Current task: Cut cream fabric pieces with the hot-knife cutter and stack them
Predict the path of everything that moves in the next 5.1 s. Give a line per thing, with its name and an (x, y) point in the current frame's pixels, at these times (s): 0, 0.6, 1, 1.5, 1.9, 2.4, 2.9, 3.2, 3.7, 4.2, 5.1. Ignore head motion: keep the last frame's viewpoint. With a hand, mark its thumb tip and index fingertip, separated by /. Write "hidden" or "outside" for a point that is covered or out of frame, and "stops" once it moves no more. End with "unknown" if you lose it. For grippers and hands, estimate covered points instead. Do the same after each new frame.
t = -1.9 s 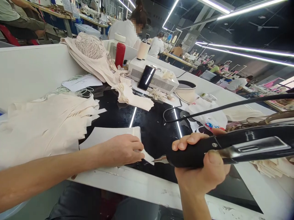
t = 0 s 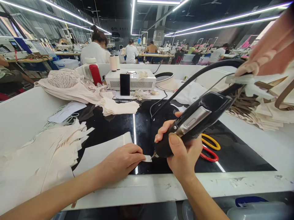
black hot-knife cutter: (191, 123) (182, 120) (180, 119) (179, 113) (177, 108) (178, 116) (168, 115) (165, 115) (174, 115) (173, 115) (169, 118)
cream fabric piece: (108, 150) (108, 150) (108, 150) (119, 150) (124, 181) (125, 174) (123, 174) stops
left hand: (141, 159)/(147, 162) (141, 161)/(147, 163) (141, 160)/(148, 163) (122, 151)/(128, 151) (130, 162)/(134, 164) (141, 164)/(146, 151) (137, 164)/(142, 150) (138, 163)/(142, 149) (137, 163)/(137, 154) (136, 162)/(134, 156) (136, 164)/(131, 157)
right hand: (167, 131)/(177, 118) (161, 127)/(168, 122) (160, 126)/(167, 122) (159, 121)/(168, 118) (153, 118)/(166, 116) (156, 121)/(163, 117) (148, 121)/(156, 119) (145, 120)/(153, 119) (151, 120)/(158, 117) (152, 120)/(159, 118) (149, 123)/(155, 119)

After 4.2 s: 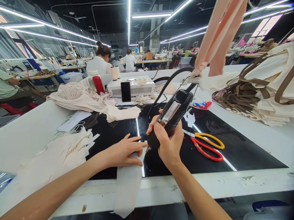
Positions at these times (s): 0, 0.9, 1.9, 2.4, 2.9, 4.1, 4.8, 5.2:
black hot-knife cutter: (171, 117) (168, 119) (169, 122) (169, 122) (170, 123) (175, 127) (172, 132) (148, 117)
cream fabric piece: (129, 178) (129, 179) (129, 179) (129, 179) (128, 180) (121, 176) (121, 181) (122, 181)
right hand: (153, 122)/(159, 120) (149, 126)/(155, 121) (149, 130)/(154, 124) (150, 129)/(155, 124) (149, 131)/(157, 123) (156, 136)/(162, 124) (160, 138)/(167, 123) (136, 120)/(145, 111)

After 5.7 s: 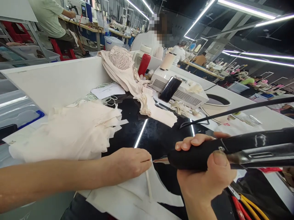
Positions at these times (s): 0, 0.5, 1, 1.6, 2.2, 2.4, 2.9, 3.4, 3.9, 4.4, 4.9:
black hot-knife cutter: (239, 152) (252, 162) (255, 164) (271, 181) (257, 169) (249, 166) (260, 176) outside outside outside outside
cream fabric piece: (132, 186) (132, 187) (132, 185) (142, 191) (145, 189) (145, 190) (145, 190) (142, 170) (144, 172) (140, 168) (139, 168)
left hand: (144, 161)/(148, 168) (143, 160)/(148, 167) (142, 160)/(147, 166) (144, 172)/(148, 179) (143, 174)/(153, 178) (143, 175)/(152, 179) (142, 174)/(152, 179) (157, 189)/(164, 192) (156, 189)/(161, 194) (153, 191)/(161, 193) (152, 190)/(162, 193)
right hand: (211, 146)/(216, 136) (219, 154)/(225, 143) (223, 158)/(231, 147) (246, 175)/(250, 161) (227, 168)/(231, 153) (221, 165)/(228, 153) (230, 173)/(236, 160) (283, 213)/(286, 194) outside/(291, 202) (282, 213)/(278, 188) (263, 199)/(264, 180)

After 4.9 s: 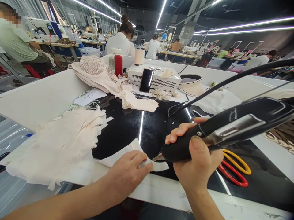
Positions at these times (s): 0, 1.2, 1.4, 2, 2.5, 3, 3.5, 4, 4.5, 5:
black hot-knife cutter: (221, 130) (224, 108) stops
cream fabric piece: (126, 152) (130, 163) (138, 138) (140, 102) (139, 105) stops
cream fabric piece: hidden hidden hidden hidden hidden hidden hidden (69, 144) (66, 147) (111, 156)
left hand: (143, 166)/(152, 166) (143, 140)/(144, 144) (144, 110)/(146, 109) (135, 91)/(133, 90) (131, 97)/(130, 93) (133, 102)/(132, 97) (81, 113)/(75, 114) (64, 133)/(65, 132) (70, 132)/(70, 132) (119, 137)/(123, 120)

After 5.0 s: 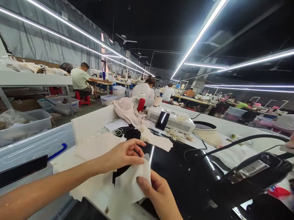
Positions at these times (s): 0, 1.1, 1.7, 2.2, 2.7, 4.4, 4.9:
black hot-knife cutter: (243, 176) (243, 176) (243, 176) (243, 176) (243, 176) (243, 176) (228, 162)
cream fabric piece: (131, 183) (132, 172) (148, 170) stops
left hand: (144, 165)/(146, 151) (147, 157)/(139, 163) (153, 195)/(156, 186) (151, 189)/(156, 183) (140, 184)/(140, 179) (142, 174)/(157, 177) (156, 204)/(156, 198)
right hand: (138, 176)/(134, 179) (134, 179)/(139, 189) (178, 166)/(165, 157) (176, 179)/(162, 169) (169, 185)/(154, 177) (221, 195)/(249, 192) (204, 160)/(223, 158)

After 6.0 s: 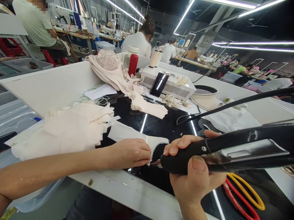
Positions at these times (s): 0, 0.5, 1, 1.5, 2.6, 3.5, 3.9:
black hot-knife cutter: (227, 151) (229, 151) (227, 152) (226, 152) (229, 149) (223, 146) (228, 152)
left hand: (151, 161)/(150, 163) (150, 158)/(149, 158) (149, 156)/(151, 161) (146, 161)/(149, 164) (146, 161)/(150, 163) (146, 160)/(150, 163) (140, 155)/(150, 159)
right hand: (192, 151)/(206, 133) (188, 149)/(206, 134) (190, 151)/(207, 134) (190, 150)/(208, 135) (192, 147)/(208, 133) (186, 143)/(204, 131) (185, 147)/(204, 134)

